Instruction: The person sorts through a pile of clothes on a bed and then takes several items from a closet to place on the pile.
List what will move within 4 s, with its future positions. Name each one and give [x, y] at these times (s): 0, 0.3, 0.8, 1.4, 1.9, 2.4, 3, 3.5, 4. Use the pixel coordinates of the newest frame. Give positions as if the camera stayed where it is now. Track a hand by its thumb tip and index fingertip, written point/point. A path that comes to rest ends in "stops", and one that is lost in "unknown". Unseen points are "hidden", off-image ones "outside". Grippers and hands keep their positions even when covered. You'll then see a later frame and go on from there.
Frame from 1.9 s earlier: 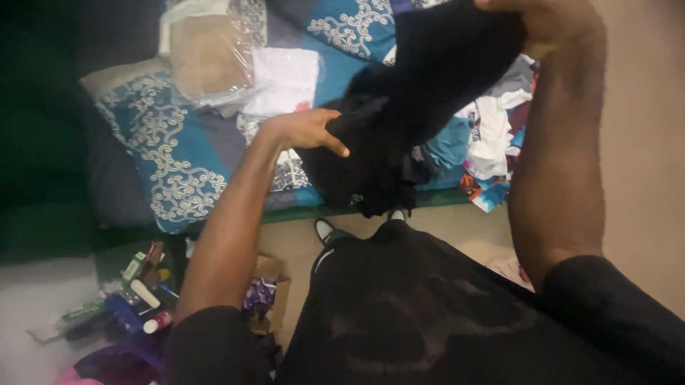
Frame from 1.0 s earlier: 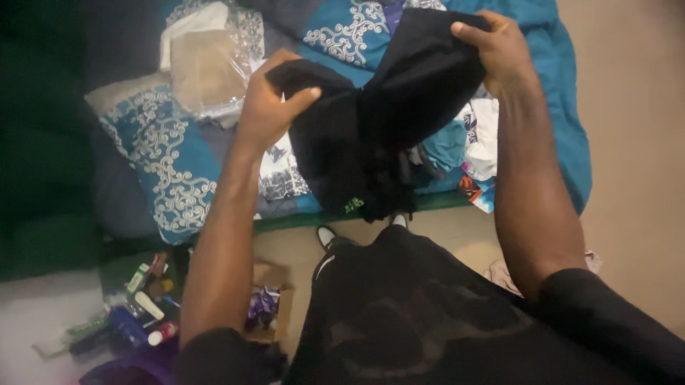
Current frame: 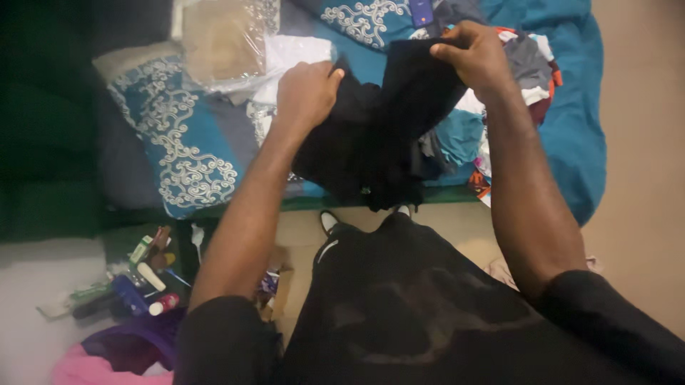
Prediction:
black trousers: [369, 118] [367, 126] [362, 138] [368, 141] [348, 116] [363, 132] [352, 127] [353, 133] [359, 140]
left hand: [341, 75]/[329, 78] [351, 96]/[354, 54] [368, 102]/[362, 69] [371, 111]/[372, 98] [271, 57]/[269, 37] [360, 80]/[367, 67] [324, 91]/[325, 90] [356, 101]/[350, 98] [354, 99]/[346, 86]
right hand: [429, 52]/[434, 47] [386, 83]/[384, 79] [375, 100]/[372, 86] [377, 97]/[385, 89] [402, 131]/[410, 104] [366, 88]/[366, 66] [375, 98]/[380, 91] [366, 99]/[366, 87] [373, 118]/[374, 110]

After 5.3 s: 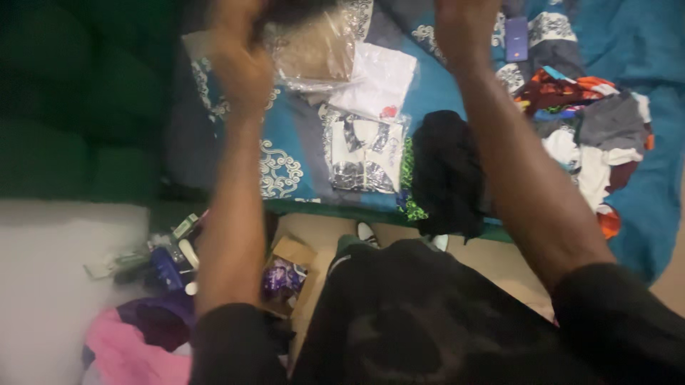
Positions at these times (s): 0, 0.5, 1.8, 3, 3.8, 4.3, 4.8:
black trousers: [294, 9] [314, 116] [336, 63] stops
black fabric bonnet: [441, 144] [441, 144] [441, 144] [440, 151] [425, 122] [494, 145] [549, 150]
large charcoal-black garment: [455, 203] [455, 203] [455, 203] [455, 203] [550, 156] [607, 153] [607, 153]
left hand: [248, 45]/[244, 0] [309, 199]/[316, 190] [483, 168]/[484, 177] [450, 178]/[435, 168] [431, 137]/[419, 128] [496, 120]/[502, 119] [501, 132]/[497, 127]
right hand: outside [389, 173]/[383, 167] [524, 180]/[520, 179] [524, 213]/[518, 207] [589, 179]/[582, 174] [527, 178]/[567, 138] [639, 135]/[625, 118]

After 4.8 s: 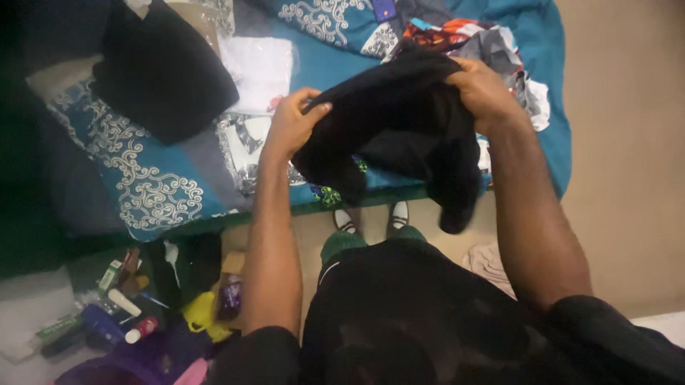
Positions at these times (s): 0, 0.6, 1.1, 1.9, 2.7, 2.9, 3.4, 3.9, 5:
black fabric bonnet: [391, 112] [383, 178] [354, 152] [331, 142] [355, 164] [351, 171] [362, 159] [349, 152] [352, 157]
left hand: [333, 109]/[332, 104] [387, 184]/[389, 153] [338, 153]/[347, 147] [244, 134]/[252, 123] [304, 182]/[318, 182] [293, 178]/[309, 179] [311, 185]/[315, 181] [273, 159]/[280, 156] [263, 156]/[270, 153]
right hand: [443, 82]/[428, 69] [379, 163]/[369, 164] [369, 140]/[357, 147] [415, 94]/[414, 90] [386, 101]/[380, 90] [387, 103]/[380, 97] [388, 110]/[385, 95] [425, 91]/[417, 90] [425, 115]/[426, 103]

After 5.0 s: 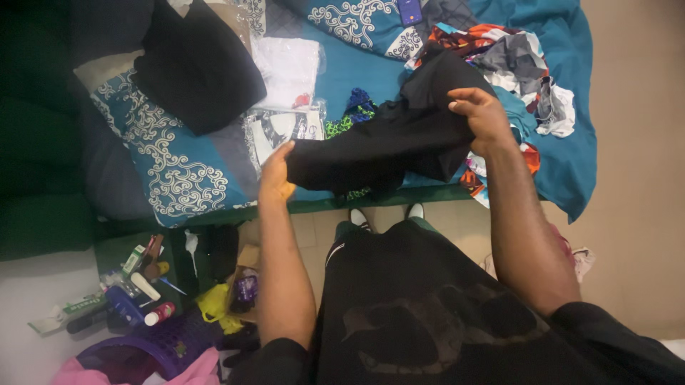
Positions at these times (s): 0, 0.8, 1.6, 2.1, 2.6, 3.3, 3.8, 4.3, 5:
black fabric bonnet: [375, 150] [359, 134] [305, 86] [276, 106] stops
green and blue patterned bonnet: [349, 118] [349, 118] [349, 118] [349, 118] [333, 55] [401, 80] [437, 163] [410, 145] [372, 129]
left hand: [291, 143]/[297, 141] [272, 127]/[266, 102] [254, 28]/[206, 27] [291, 135]/[276, 141] [350, 149]/[350, 150] [414, 169]/[400, 144] [447, 178]/[446, 176] [392, 139]/[385, 133] [322, 150]/[320, 163]
right hand: [451, 106]/[452, 95] [458, 88]/[449, 63] [394, 93]/[389, 92] [359, 119]/[361, 110] [350, 116]/[353, 110] [393, 116]/[386, 119] [401, 124]/[389, 125] [389, 120]/[377, 116] [475, 76]/[473, 56]

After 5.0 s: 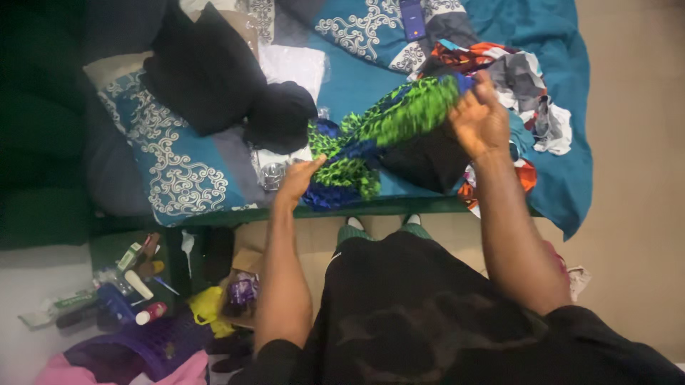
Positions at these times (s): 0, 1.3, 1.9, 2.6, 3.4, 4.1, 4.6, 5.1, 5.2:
green and blue patterned bonnet: [369, 139] [393, 171] [351, 143] [343, 128] [402, 137] hidden hidden hidden hidden
left hand: [321, 158]/[318, 171] [417, 177]/[426, 173] [277, 118]/[281, 117] [314, 128]/[328, 126] [492, 151]/[510, 163] outside outside outside outside
right hand: [471, 93]/[470, 74] [372, 144]/[355, 148] [429, 117]/[414, 118] [435, 126]/[417, 126] [566, 193]/[546, 185] outside outside outside outside

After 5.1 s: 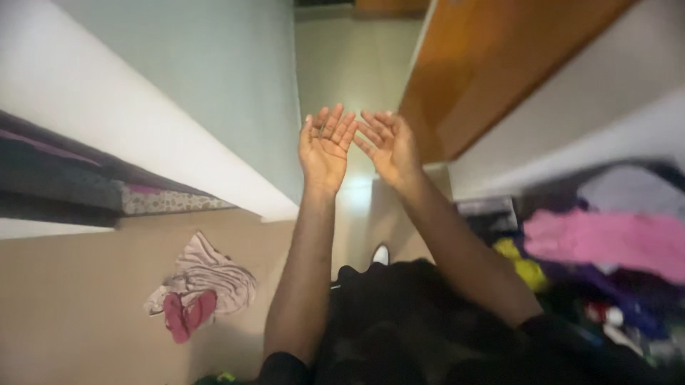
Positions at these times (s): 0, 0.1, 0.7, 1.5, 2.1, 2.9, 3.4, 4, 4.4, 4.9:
left hand: [307, 119]/[328, 112] [303, 92]/[321, 85] outside outside outside outside outside outside outside outside
right hand: [391, 114]/[376, 115] [388, 92]/[375, 95] [342, 3]/outside outside outside outside outside outside outside outside

